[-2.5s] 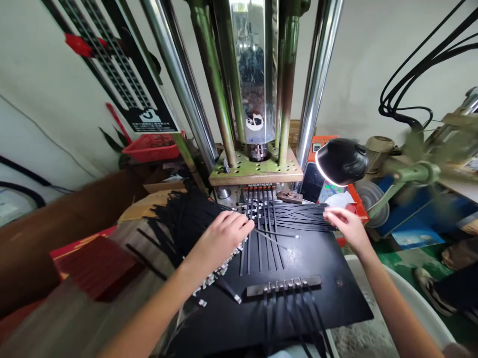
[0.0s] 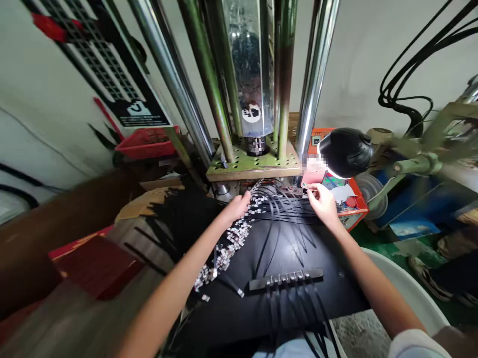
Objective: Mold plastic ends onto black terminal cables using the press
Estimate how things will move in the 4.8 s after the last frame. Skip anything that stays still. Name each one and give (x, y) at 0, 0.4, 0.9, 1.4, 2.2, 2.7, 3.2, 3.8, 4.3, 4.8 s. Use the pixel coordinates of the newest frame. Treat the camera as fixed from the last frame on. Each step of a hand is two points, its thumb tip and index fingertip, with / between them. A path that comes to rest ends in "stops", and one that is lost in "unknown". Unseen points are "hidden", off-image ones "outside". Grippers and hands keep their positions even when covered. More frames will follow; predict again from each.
slotted metal fixture bar: (253, 190) (250, 200) (255, 202) (235, 197) (288, 246) (294, 250) stops
slotted metal fixture bar: (286, 279) (286, 279) (286, 279) (286, 279) (286, 279) (286, 279) (286, 279) (283, 280) (259, 188) (258, 186)
bunch of black terminal cables: (273, 227) (288, 219) (289, 211) (290, 208) (296, 211) (296, 211) (296, 211) (296, 211) hidden hidden
bunch of black terminal cables: (297, 318) (297, 318) (297, 318) (297, 318) (297, 318) (297, 318) (297, 318) (291, 307) (272, 229) (268, 228)
left hand: (251, 192)/(247, 204) (241, 213)/(240, 226) (248, 220)/(246, 231) (229, 215)/(226, 223) (271, 251)/(274, 247) (273, 255)/(273, 252) (265, 259)/(271, 250) (253, 298)/(258, 284) (238, 188)/(239, 186) (248, 183)/(243, 180)
right hand: (310, 192)/(308, 189) (313, 189)/(316, 188) (278, 217)/(276, 199) (287, 211)/(282, 210) (302, 235)/(301, 232) (325, 169)/(323, 167) (323, 171)/(321, 167) (321, 278)/(303, 271) (272, 178)/(270, 173) (273, 179)/(271, 171)

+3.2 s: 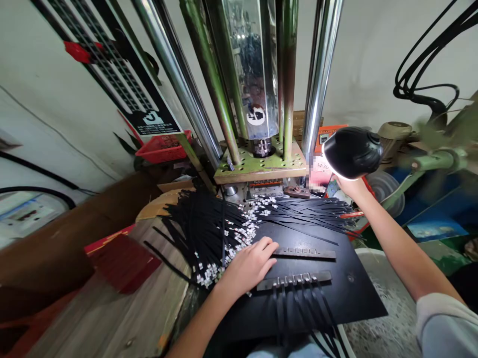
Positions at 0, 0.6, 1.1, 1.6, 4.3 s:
slotted metal fixture bar: (294, 281) (291, 283) (266, 189) (266, 186) hidden
bunch of black terminal cables: (305, 318) (298, 308) (279, 230) (275, 229) (271, 233)
left hand: (272, 259)/(278, 250) (261, 296)/(265, 283) (245, 188)/(247, 186) (256, 183)/(250, 181) (275, 188)/(273, 186)
right hand: (331, 170)/(329, 166) (329, 280)/(310, 273) (279, 178)/(277, 173) stops

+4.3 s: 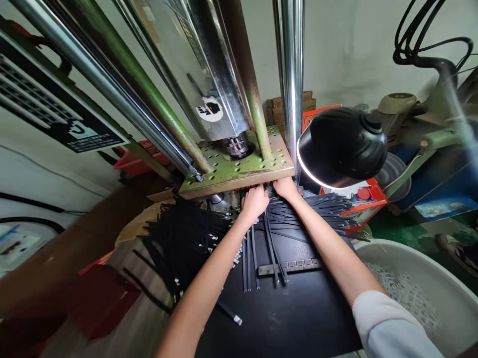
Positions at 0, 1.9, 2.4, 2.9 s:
bunch of black terminal cables: (261, 246) (262, 251) (261, 247) (271, 240)
left hand: (264, 191)/(262, 188) (261, 191)/(262, 190) (264, 185)/(266, 183) (275, 190)/(267, 184)

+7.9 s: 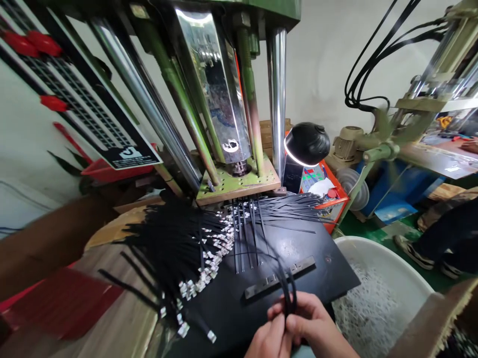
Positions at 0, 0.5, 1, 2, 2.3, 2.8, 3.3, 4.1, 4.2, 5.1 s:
bunch of black terminal cables: (287, 293) (302, 301) (328, 298) (299, 308) (304, 311) (296, 311) (300, 323) (314, 327) (312, 322) (291, 308)
right hand: (286, 327)/(271, 317) (312, 346)/(300, 355) (295, 299)/(286, 301) (285, 275)/(280, 286) (290, 275)/(283, 280) (288, 275)/(285, 282) (298, 270)/(294, 277) (305, 265)/(293, 270) (302, 262)/(290, 266) (326, 223)/(323, 217)

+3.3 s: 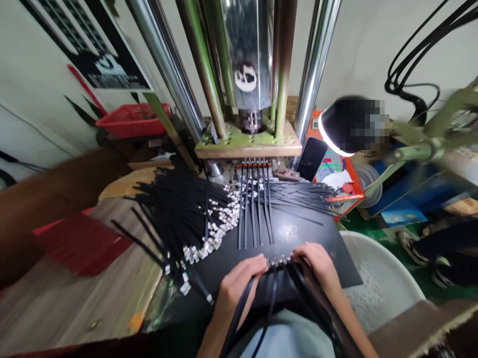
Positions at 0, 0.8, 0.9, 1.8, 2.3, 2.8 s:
bunch of black terminal cables: (291, 300) (303, 307) (303, 303) (285, 287) (285, 287) (278, 283)
left hand: (262, 269)/(269, 267) (266, 268)/(271, 275) (265, 268)/(272, 274) (258, 184)/(259, 182) (255, 160)/(251, 160) (256, 156)/(252, 156)
right hand: (300, 257)/(294, 262) (308, 255)/(295, 256) (306, 252)/(293, 253) (343, 220)/(342, 213) unknown

